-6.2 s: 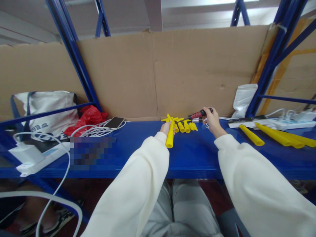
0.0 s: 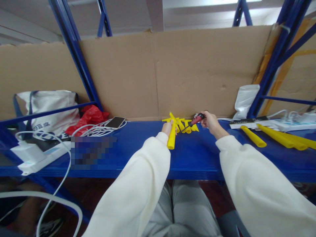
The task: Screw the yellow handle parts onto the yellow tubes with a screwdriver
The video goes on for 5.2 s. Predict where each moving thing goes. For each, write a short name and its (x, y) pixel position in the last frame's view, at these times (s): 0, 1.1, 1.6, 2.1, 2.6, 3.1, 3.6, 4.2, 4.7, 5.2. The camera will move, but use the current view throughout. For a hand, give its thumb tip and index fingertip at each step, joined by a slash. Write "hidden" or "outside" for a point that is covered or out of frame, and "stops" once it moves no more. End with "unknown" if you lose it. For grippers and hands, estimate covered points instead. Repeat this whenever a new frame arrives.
red and black screwdriver: (195, 121) (186, 135) stops
right hand: (200, 111)/(202, 115) (182, 127)/(187, 126) (186, 127)/(188, 127) (189, 125)/(189, 126) unknown

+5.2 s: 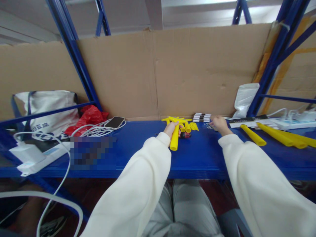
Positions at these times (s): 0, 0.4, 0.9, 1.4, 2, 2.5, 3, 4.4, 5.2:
red and black screwdriver: (185, 135) (185, 135) (185, 135) (185, 135) (185, 135) (185, 131) (196, 120) (198, 113) (198, 113)
left hand: (178, 122)/(182, 123) (179, 123)/(182, 122) (179, 123)/(182, 123) (181, 125)/(175, 120) (178, 126)/(171, 120) stops
right hand: (211, 119)/(208, 122) (210, 123)/(206, 125) (209, 124)/(206, 127) (209, 123)/(205, 126) (184, 136)/(188, 137) (185, 130)/(191, 131) (202, 108)/(206, 113) (208, 104)/(212, 109) (209, 104)/(213, 109)

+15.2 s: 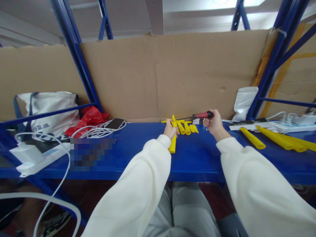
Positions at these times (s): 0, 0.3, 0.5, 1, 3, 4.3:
red and black screwdriver: hidden (203, 118) (198, 123) (185, 132) (188, 135) (188, 135)
left hand: (178, 126)/(174, 121) (178, 126)/(174, 120) (179, 125)/(175, 120) (180, 127)/(178, 121) (183, 129)/(181, 121) (185, 121)/(186, 120)

